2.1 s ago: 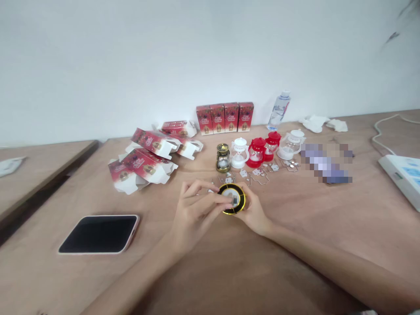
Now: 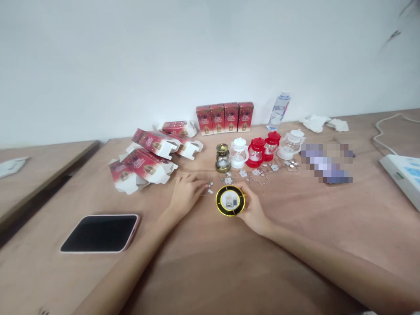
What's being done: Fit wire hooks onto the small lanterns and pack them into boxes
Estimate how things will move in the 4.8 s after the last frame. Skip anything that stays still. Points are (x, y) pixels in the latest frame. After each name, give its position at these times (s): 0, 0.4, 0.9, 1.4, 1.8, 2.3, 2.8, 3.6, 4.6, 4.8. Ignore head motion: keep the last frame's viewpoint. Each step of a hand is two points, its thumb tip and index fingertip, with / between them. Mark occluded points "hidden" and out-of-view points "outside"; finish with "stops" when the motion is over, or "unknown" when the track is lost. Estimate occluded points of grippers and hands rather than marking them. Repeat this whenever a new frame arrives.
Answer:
shiny gold lantern: (230, 200) (229, 202) (229, 201) (231, 201) (231, 201) (230, 201) (241, 186) (238, 188) (236, 197) (235, 198)
silver button battery: (211, 191) (211, 191) (213, 184) (231, 201) (231, 201) hidden hidden hidden hidden hidden
silver button battery: hidden hidden hidden (216, 183) (216, 183) (216, 183) hidden hidden (233, 196) (233, 197)
left hand: (207, 187)/(208, 185) (206, 187)/(205, 189) (209, 184)/(207, 185) (226, 202)/(236, 201) (227, 204)/(233, 203) (219, 204)/(230, 201) (210, 188)/(212, 186) (206, 182)/(207, 185) (232, 195)/(235, 199) (229, 192)/(232, 197)
right hand: (223, 211)/(229, 194) (224, 210)/(229, 193) (224, 210)/(229, 193) (223, 211)/(228, 193) (222, 212)/(228, 193) (224, 211)/(228, 194) (231, 202)/(238, 184) (231, 203)/(237, 186) (229, 204)/(234, 190) (230, 204)/(234, 191)

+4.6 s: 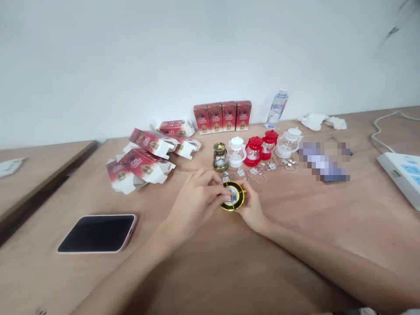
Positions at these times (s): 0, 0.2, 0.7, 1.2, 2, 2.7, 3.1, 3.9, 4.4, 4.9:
shiny gold lantern: (233, 196) (232, 197) (227, 211) (238, 187) (233, 193) (232, 195) (230, 197) (225, 203) stops
white battery cover: (199, 182) (199, 182) (199, 182) (209, 185) (225, 191) (228, 194) (229, 196) (222, 209) (222, 204) (223, 205)
left hand: (228, 194)/(232, 198) (225, 191)/(228, 195) (229, 210)/(227, 193) (199, 184)/(200, 177) (225, 195)/(227, 191) (225, 199)/(230, 194) (228, 202)/(232, 202) (221, 204)/(221, 209) (219, 195)/(219, 202) (220, 199)/(225, 198)
right hand: (226, 202)/(231, 188) (228, 203)/(231, 190) (226, 210)/(226, 197) (228, 203)/(233, 184) (227, 206)/(231, 188) (227, 207)/(230, 189) (225, 208)/(228, 190) (227, 210)/(224, 194) stops

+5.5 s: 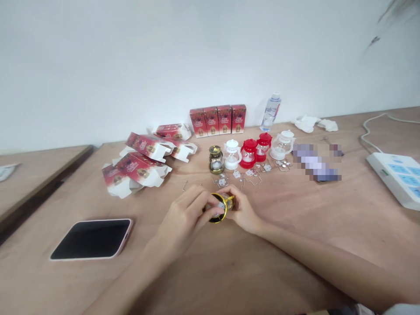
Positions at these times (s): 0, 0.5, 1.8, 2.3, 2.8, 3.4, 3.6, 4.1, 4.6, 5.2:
white battery cover: (220, 207) hidden (217, 209) (217, 203) (216, 200) (219, 201) (218, 200) (217, 198) (217, 200) (220, 203)
left hand: (218, 207)/(217, 210) (221, 209)/(219, 210) (215, 206)/(213, 210) (212, 204)/(210, 206) (210, 201)/(213, 199) (213, 200)/(217, 200) (214, 201)/(213, 202) (212, 194)/(205, 199) (221, 193)/(209, 198) (225, 199)/(214, 198)

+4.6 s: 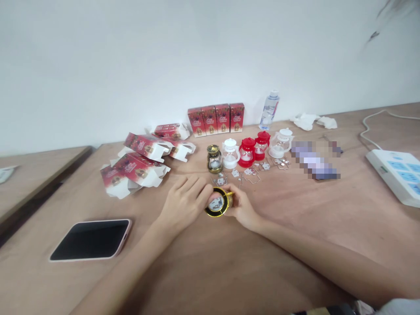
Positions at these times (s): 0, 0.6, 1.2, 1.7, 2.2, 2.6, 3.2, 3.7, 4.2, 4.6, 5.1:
shiny gold lantern: (218, 202) (218, 203) (220, 207) (221, 203) (221, 203) (226, 188) (229, 186) (226, 189) (223, 190) stops
white battery cover: (215, 199) (217, 203) (218, 208) (220, 201) (223, 191) (226, 184) (228, 180) (225, 184) (223, 186) stops
left hand: (218, 192)/(207, 197) (222, 198)/(211, 198) (225, 198)/(220, 201) (228, 201)/(225, 196) (226, 200)/(220, 201) (194, 185)/(194, 182) (193, 187)/(193, 187) (198, 187)/(196, 189) (197, 186)/(191, 188) (196, 186)/(194, 189) (197, 187)/(195, 188)
right hand: (220, 212)/(218, 194) (221, 214)/(218, 195) (222, 216)/(219, 197) (219, 216)/(222, 197) (218, 218)/(220, 197) (221, 209)/(222, 189) (222, 207)/(224, 186) (221, 209)/(223, 187) stops

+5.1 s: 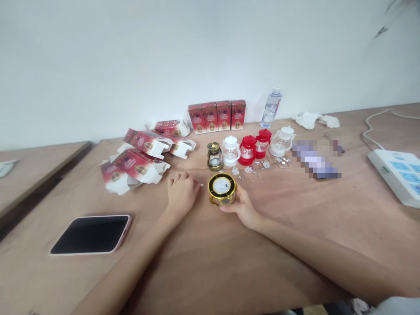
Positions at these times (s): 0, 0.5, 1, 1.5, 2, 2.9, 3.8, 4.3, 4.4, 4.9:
shiny gold lantern: (222, 189) (222, 190) (221, 189) (222, 190) (223, 190) (223, 193) (155, 182) (164, 182) (166, 182) (181, 191)
thin wire hook: (182, 185) (182, 185) (182, 185) (182, 185) (182, 185) (182, 185) (182, 185) (187, 190) (190, 191) (208, 195)
left hand: (196, 184)/(195, 185) (201, 185)/(203, 187) (202, 185)/(204, 185) (207, 177)/(207, 180) (215, 188)/(217, 189) (214, 196)/(218, 200) (145, 178)/(153, 178) (145, 181)/(152, 182) (147, 182)/(153, 183) (167, 185)/(169, 189)
right hand: (218, 209)/(222, 187) (219, 208)/(222, 187) (219, 209)/(222, 187) (219, 209)/(222, 188) (219, 210)/(222, 189) (220, 211)/(222, 189) (192, 203)/(183, 195) (199, 197)/(187, 191) (204, 202)/(190, 198) (210, 184)/(207, 185)

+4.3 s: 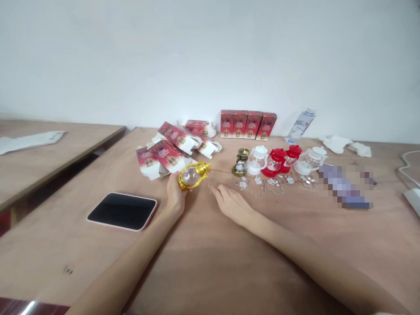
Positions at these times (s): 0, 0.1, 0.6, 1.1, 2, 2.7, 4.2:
shiny gold lantern: (193, 175) (195, 176) (208, 187) (210, 189) (215, 193) (218, 201) (218, 203)
thin wire hook: (211, 187) (214, 189) (234, 196) (235, 185) (239, 188) hidden hidden
left hand: (178, 171)/(182, 173) (181, 172)/(183, 174) (197, 179)/(197, 182) (198, 180)/(199, 184) (205, 186)/(203, 188) (216, 199)/(209, 196) (205, 200)/(206, 196)
right hand: (223, 197)/(211, 188) (228, 202)/(215, 195) (240, 186)/(234, 187) (238, 184)/(235, 184) (241, 195)/(233, 186) (243, 201)/(234, 190) (234, 200)/(225, 189)

